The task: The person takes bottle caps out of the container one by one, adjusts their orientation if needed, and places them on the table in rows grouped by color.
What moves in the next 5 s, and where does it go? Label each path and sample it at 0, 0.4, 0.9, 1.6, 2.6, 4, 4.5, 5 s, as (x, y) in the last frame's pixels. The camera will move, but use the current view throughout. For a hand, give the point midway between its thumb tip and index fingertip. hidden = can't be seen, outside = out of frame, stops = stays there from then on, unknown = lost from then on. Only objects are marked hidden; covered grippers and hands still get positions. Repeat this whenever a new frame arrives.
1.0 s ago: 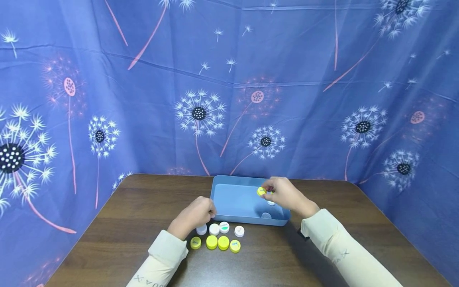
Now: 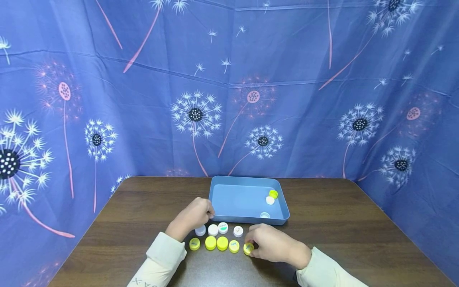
right hand: (253, 255) (251, 255) (252, 254) (251, 250) (274, 192) (277, 195) (278, 188) (280, 192)

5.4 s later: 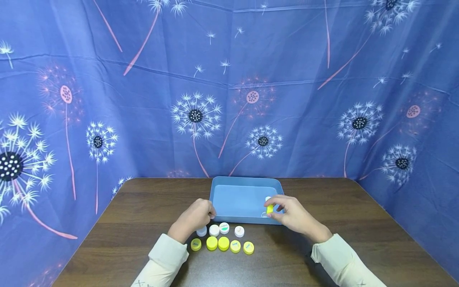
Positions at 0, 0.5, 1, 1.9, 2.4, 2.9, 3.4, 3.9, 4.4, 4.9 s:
plain yellow bottle cap: (270, 209) (264, 241) (265, 248) stops
right hand: (270, 213) (270, 248) (272, 256) (271, 256) (266, 223) (267, 199) (270, 194) (273, 201) stops

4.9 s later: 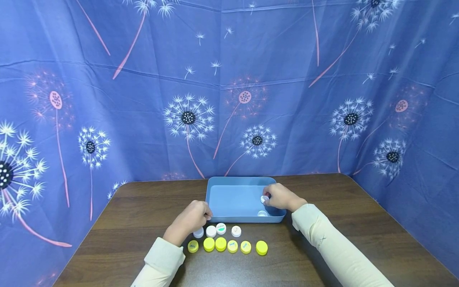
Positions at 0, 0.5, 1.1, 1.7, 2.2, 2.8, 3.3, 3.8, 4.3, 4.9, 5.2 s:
white bottle cap: (265, 199) (263, 195) (256, 210) (250, 229) stops
right hand: (269, 202) (265, 197) (260, 214) (253, 235) (253, 237) (254, 238) (253, 236) (254, 214) (262, 209) (265, 216) (264, 215)

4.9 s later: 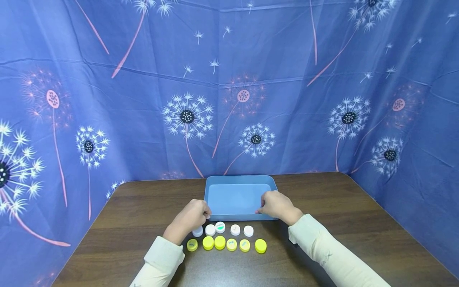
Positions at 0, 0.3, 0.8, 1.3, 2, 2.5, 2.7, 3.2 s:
white bottle cap: hidden hidden hidden hidden (258, 203) (260, 214) (262, 222) (262, 231)
right hand: (264, 214) (263, 213) (267, 215) (268, 214) (261, 205) (263, 219) (266, 227) (267, 236)

